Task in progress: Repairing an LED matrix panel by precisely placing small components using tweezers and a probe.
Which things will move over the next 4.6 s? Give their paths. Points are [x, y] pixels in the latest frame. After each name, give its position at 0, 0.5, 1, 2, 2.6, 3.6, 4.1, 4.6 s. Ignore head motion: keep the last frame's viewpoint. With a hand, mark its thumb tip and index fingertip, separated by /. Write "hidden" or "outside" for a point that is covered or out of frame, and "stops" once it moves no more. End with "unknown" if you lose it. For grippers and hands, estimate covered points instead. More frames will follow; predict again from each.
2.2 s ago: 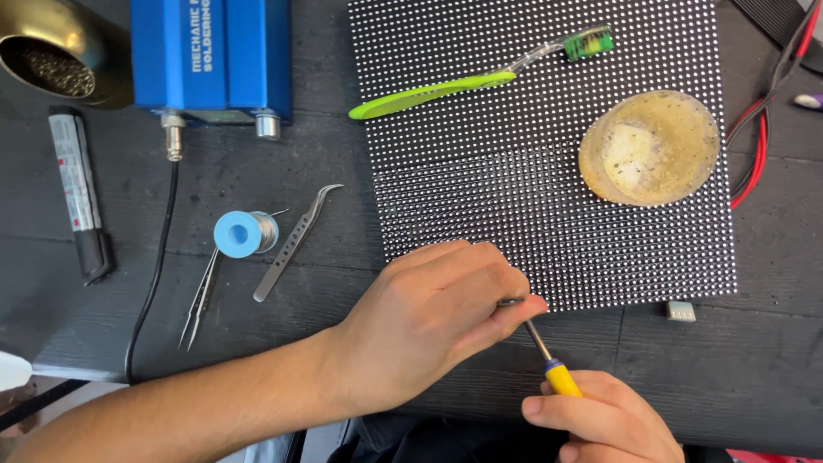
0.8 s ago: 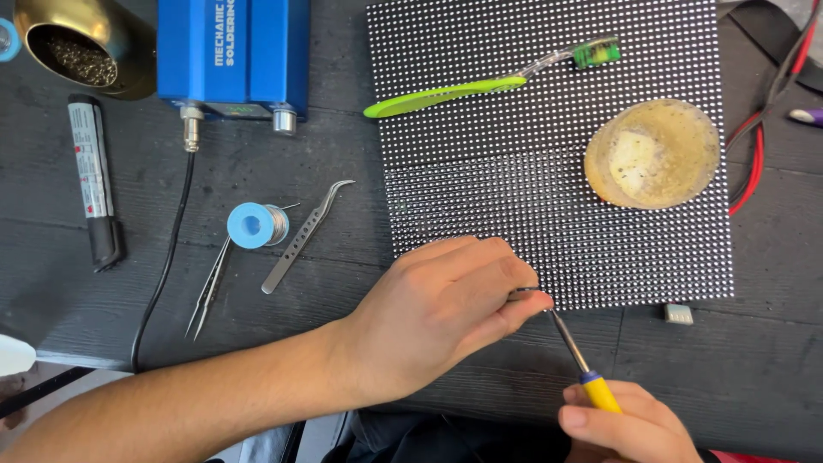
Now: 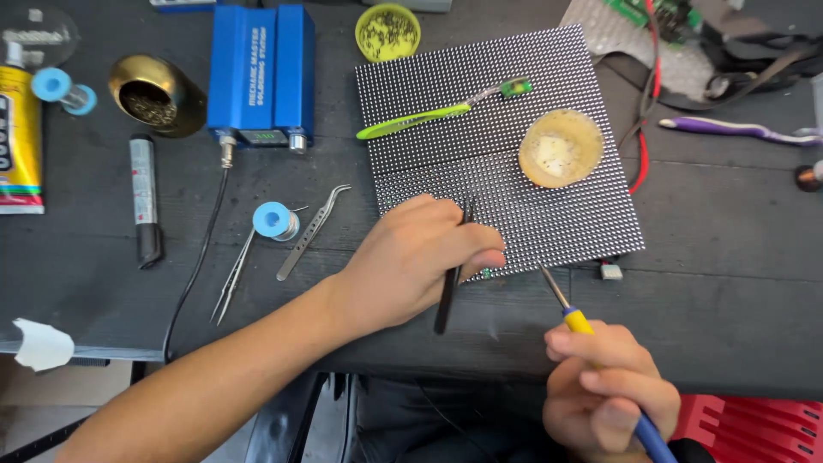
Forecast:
soldering iron with blue and yellow handle: [604, 365] [620, 428] outside outside outside outside hidden hidden
black tweezers: [454, 270] [473, 309] [448, 415] hidden hidden hidden hidden hidden
left hand: [497, 258]/[490, 251] [514, 302]/[495, 295] [472, 400]/[483, 438] [591, 395]/[602, 398] outside outside unknown
right hand: [633, 407]/[598, 382] [623, 438]/[593, 411] outside/[520, 425] outside [717, 434]/outside [706, 370]/[721, 401] [812, 437]/outside outside

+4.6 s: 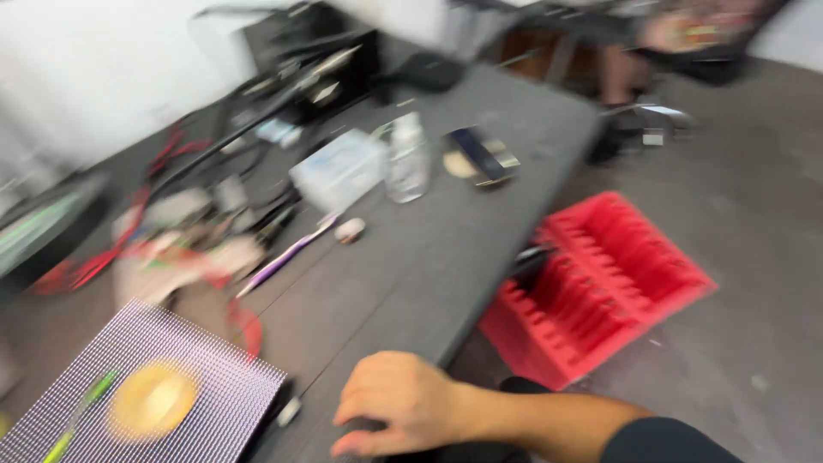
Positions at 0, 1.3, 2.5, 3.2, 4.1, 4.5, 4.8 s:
black tweezers: hidden outside [308, 410] [317, 376] [354, 327] [369, 316] [377, 315]
clear plastic box with hinged lid: [339, 172] [328, 171] [367, 358] [372, 368] [369, 366] [355, 364] [354, 365]
left hand: outside/[130, 462] outside [331, 402]/[322, 390] [331, 381]/[333, 361] [347, 327]/[356, 319] [359, 321]/[367, 311] [367, 321]/[373, 310]
right hand: [333, 455]/[339, 424] [336, 206]/[286, 155] [352, 305]/[346, 268] [365, 292]/[356, 260] stops

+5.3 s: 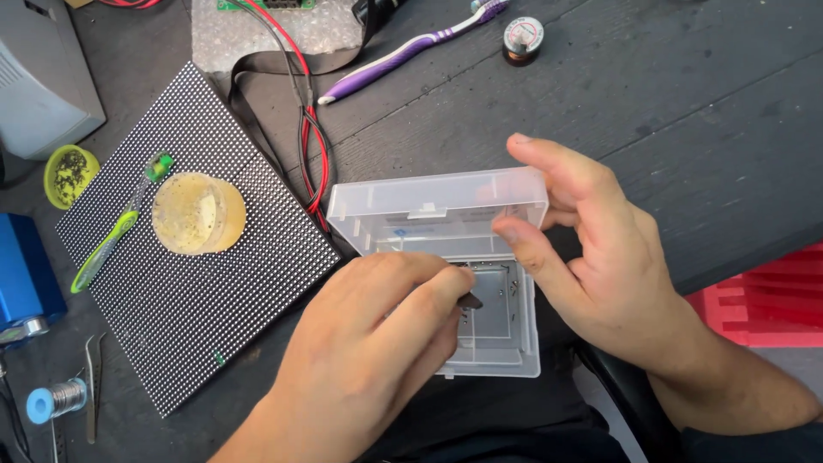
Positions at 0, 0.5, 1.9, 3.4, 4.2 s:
black tweezers: [467, 300] [425, 290] [385, 305] outside outside
clear plastic box with hinged lid: [447, 264] [444, 268] [443, 274] [593, 102] [449, 198]
tiny LED component: hidden hidden hidden outside [155, 461]
left hand: [457, 307]/[469, 282] [424, 295]/[427, 276] [379, 302]/[385, 293] outside outside
right hand: [506, 227]/[525, 147] [503, 229]/[522, 149] [500, 229]/[524, 152] [692, 206]/[694, 204] [197, 449]/[190, 438]

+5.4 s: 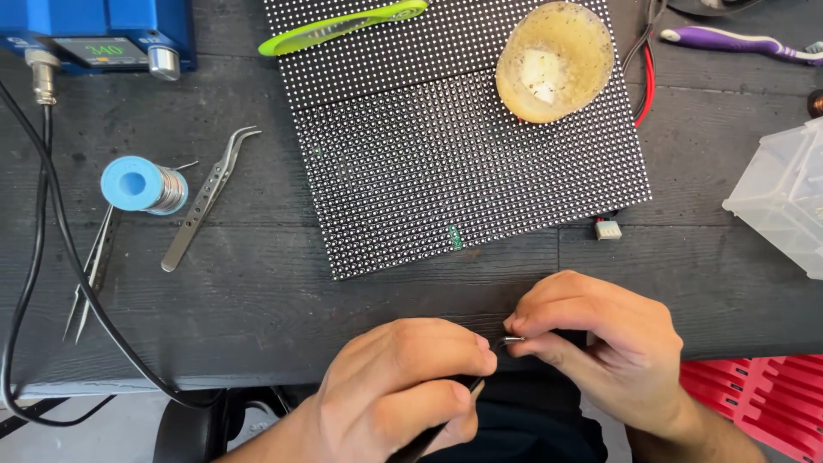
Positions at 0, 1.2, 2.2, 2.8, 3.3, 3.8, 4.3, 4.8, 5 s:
black tweezers: [460, 401] [463, 385] [473, 381] [476, 378] [463, 377] [464, 369] stops
tiny LED component: [519, 338] [514, 329] [514, 329] [512, 325] stops
left hand: [473, 392]/[457, 396] [473, 374]/[449, 386] [477, 384]/[459, 387] [466, 388]/[460, 390] [464, 378]/[445, 380] [465, 367]/[451, 372] [464, 366]/[445, 375] [465, 362]/[452, 381] [470, 369]/[453, 379]
right hand: [518, 346]/[522, 334] [514, 336]/[515, 327] [504, 343]/[514, 329] [508, 338]/[514, 322] [504, 332]/[510, 321] [512, 330]/[511, 320] stops

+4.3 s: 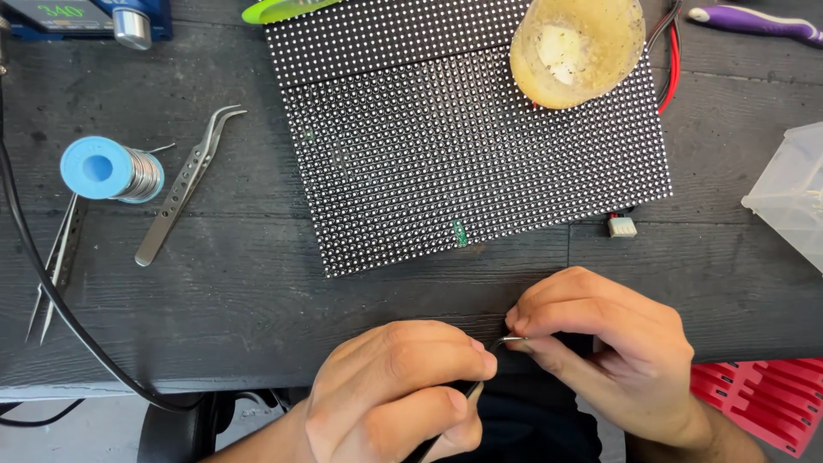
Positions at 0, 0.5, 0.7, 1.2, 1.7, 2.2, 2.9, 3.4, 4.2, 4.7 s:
black tweezers: [468, 399] [473, 398] [475, 398] [470, 397] [466, 398] [469, 401] [455, 409] [411, 420] [496, 401] [494, 392]
tiny LED component: [521, 338] [522, 339] [522, 338] [521, 338] [519, 340] [522, 344] [509, 352] [525, 345] [535, 334] [530, 328]
left hand: [471, 391]/[449, 403] [472, 387]/[457, 409] [477, 396]/[458, 406] [473, 387]/[459, 395] [470, 386]/[450, 401] [471, 388]/[456, 405] outside [439, 417]/[446, 401] [499, 402]/[519, 383] [504, 381]/[511, 377]
right hand: [518, 341]/[519, 331] [520, 340]/[522, 330] [521, 338]/[521, 332] [524, 337]/[524, 331] [522, 338]/[524, 334] [520, 348]/[522, 338] [527, 370]/[529, 355] [525, 351]/[542, 346] [528, 333]/[533, 326] [523, 335]/[530, 323]

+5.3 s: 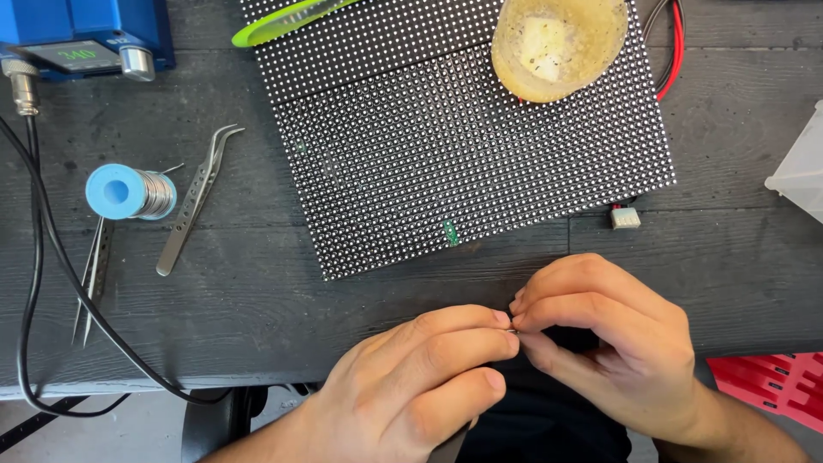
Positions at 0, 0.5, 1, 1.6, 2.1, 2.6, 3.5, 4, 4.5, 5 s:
black tweezers: [473, 392] [468, 393] [465, 393] [467, 391] [473, 390] [476, 389] [473, 393] [345, 393] [384, 285] [401, 258]
tiny LED component: [516, 331] [513, 334] [511, 333] [510, 337] [518, 335] [522, 335] [520, 338] [465, 303] hidden hidden
left hand: [487, 391]/[494, 379] [484, 393]/[489, 380] [482, 396]/[488, 378] [485, 401]/[486, 393] [496, 394]/[493, 393] [487, 397]/[496, 383] [486, 398]/[490, 388] [397, 367]/[409, 345] [410, 265]/[404, 242] [409, 230]/[410, 222]
right hand: [512, 335]/[523, 325] [511, 335]/[519, 329] [510, 335]/[518, 329] [517, 347]/[513, 332] [522, 348]/[520, 334] [515, 347]/[518, 332] [516, 345]/[517, 334] [517, 362]/[541, 357] [476, 337]/[490, 277] [479, 320]/[481, 275]

